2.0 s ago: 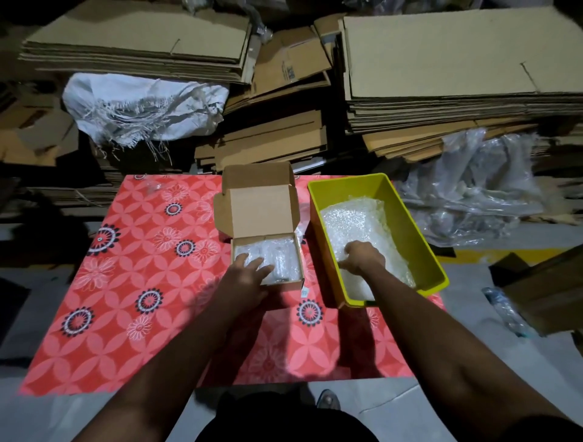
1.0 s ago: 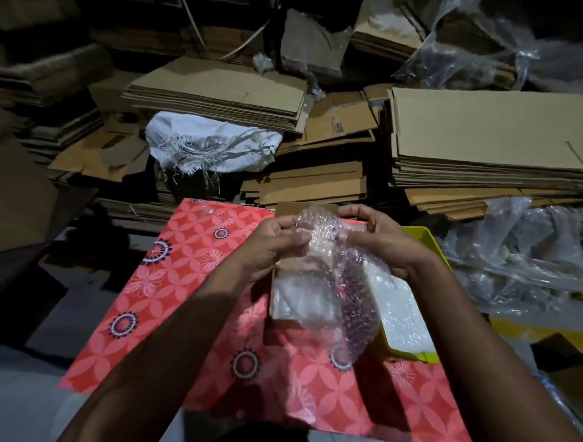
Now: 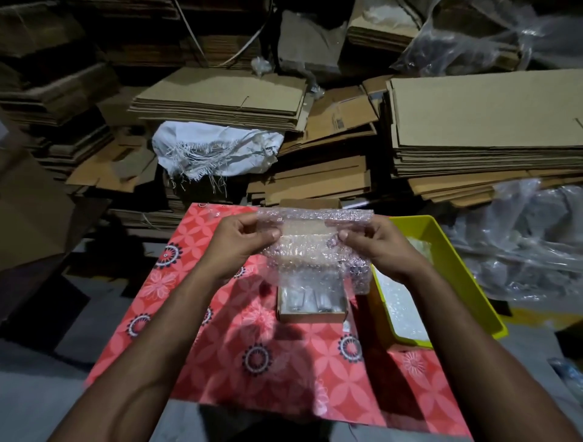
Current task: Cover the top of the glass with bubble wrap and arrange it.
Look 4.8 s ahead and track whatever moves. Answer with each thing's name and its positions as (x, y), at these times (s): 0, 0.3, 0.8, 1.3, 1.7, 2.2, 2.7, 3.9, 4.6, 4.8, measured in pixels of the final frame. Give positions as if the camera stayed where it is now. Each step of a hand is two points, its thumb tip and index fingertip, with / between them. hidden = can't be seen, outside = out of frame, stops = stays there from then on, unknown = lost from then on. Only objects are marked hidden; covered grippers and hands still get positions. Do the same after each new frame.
clear bubble wrap sheet: (315, 248) (315, 240) (322, 246) (311, 276) (311, 292) stops
left hand: (276, 236)/(279, 220) (280, 234)/(280, 225) (288, 239)/(280, 212) (277, 279)/(279, 269) (288, 298)/(282, 281) (284, 312)/(288, 281) (282, 299)/(289, 277) (285, 305)/(293, 269) (323, 300)/(322, 258) (329, 302)/(326, 261)
right hand: (339, 231)/(328, 224) (355, 243)/(341, 244) (363, 217)/(360, 213) (346, 274)/(343, 262) (341, 291)/(335, 280) (341, 298)/(334, 272) (335, 302)/(335, 270) (340, 292)/(333, 271) (411, 315)/(413, 303) (395, 334)/(412, 303)

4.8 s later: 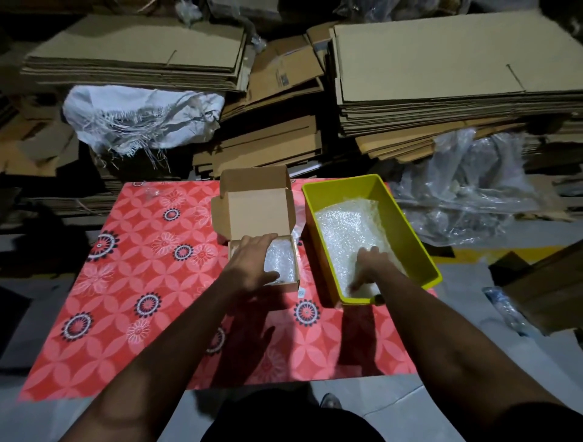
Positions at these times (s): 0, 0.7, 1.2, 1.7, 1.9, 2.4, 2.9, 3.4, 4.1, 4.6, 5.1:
clear bubble wrap sheet: (356, 244) (344, 244) (252, 245) (229, 245) (234, 243) (242, 248) (250, 259) (257, 262) stops
left hand: (279, 273)/(273, 233) (287, 229)/(286, 232) (246, 228)/(251, 227) (198, 225)/(181, 204) (213, 249)/(205, 217) (210, 213)/(213, 227) (215, 258)/(215, 244) (236, 278)/(234, 255) (233, 288)/(237, 252) (226, 273)/(233, 256) (231, 271)/(236, 250)
right hand: (347, 293)/(362, 261) (338, 224)/(341, 224) (302, 228)/(316, 214) (273, 228)/(271, 206) (268, 243)/(272, 217) (282, 217)/(288, 228) (291, 248)/(293, 228) (291, 267)/(287, 251) (292, 266)/(288, 250) (293, 263)/(289, 245) (297, 264)/(291, 244)

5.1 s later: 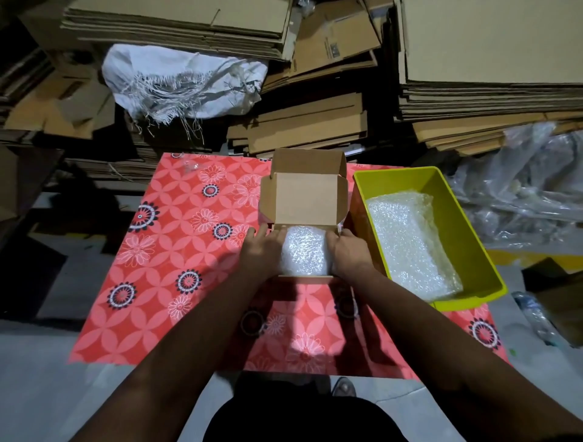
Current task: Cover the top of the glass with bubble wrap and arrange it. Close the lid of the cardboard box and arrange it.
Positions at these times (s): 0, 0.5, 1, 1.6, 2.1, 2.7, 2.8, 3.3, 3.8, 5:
small brown cardboard box: (306, 222) (306, 222) (306, 222) (306, 222) (306, 222) (307, 225) (305, 225) (301, 221) (305, 241) (303, 265)
left hand: (274, 257)/(279, 235) (274, 268)/(286, 235) (279, 255)/(293, 229) (285, 274)/(289, 228) (279, 260)/(289, 229) (263, 239)/(264, 215) (262, 227)/(257, 207) (258, 221)/(260, 202) (256, 247)/(270, 216) (255, 285)/(273, 263)
right hand: (341, 256)/(335, 234) (334, 257)/(326, 238) (330, 265)/(309, 232) (321, 271)/(321, 238) (322, 279)/(325, 245) (350, 225)/(347, 215) (349, 210)/(355, 203) (332, 214)/(330, 202) (352, 229)/(339, 199) (346, 291)/(342, 249)

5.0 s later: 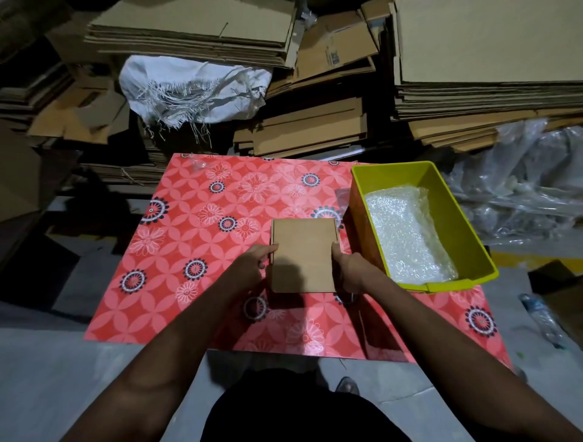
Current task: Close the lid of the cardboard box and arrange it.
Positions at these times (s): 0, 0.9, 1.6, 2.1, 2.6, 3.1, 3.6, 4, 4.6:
small brown cardboard box: (303, 255) (298, 243) (298, 231) (298, 232) (299, 230) (299, 229) (299, 235) (298, 237) (297, 225)
left hand: (258, 271)/(275, 251) (266, 255)/(261, 230) (272, 248)/(273, 215) (272, 248)/(272, 213) (259, 210)/(262, 203) (261, 203)/(267, 196) (257, 233)/(265, 225) (267, 233)/(267, 232) (262, 239)/(264, 230)
right hand: (344, 278)/(340, 238) (322, 262)/(324, 230) (334, 204)/(333, 204) (335, 207)/(337, 212) (336, 204)/(339, 213) (336, 203)/(338, 210) (333, 232)/(333, 232) (323, 235)/(339, 223) (324, 244)/(325, 226)

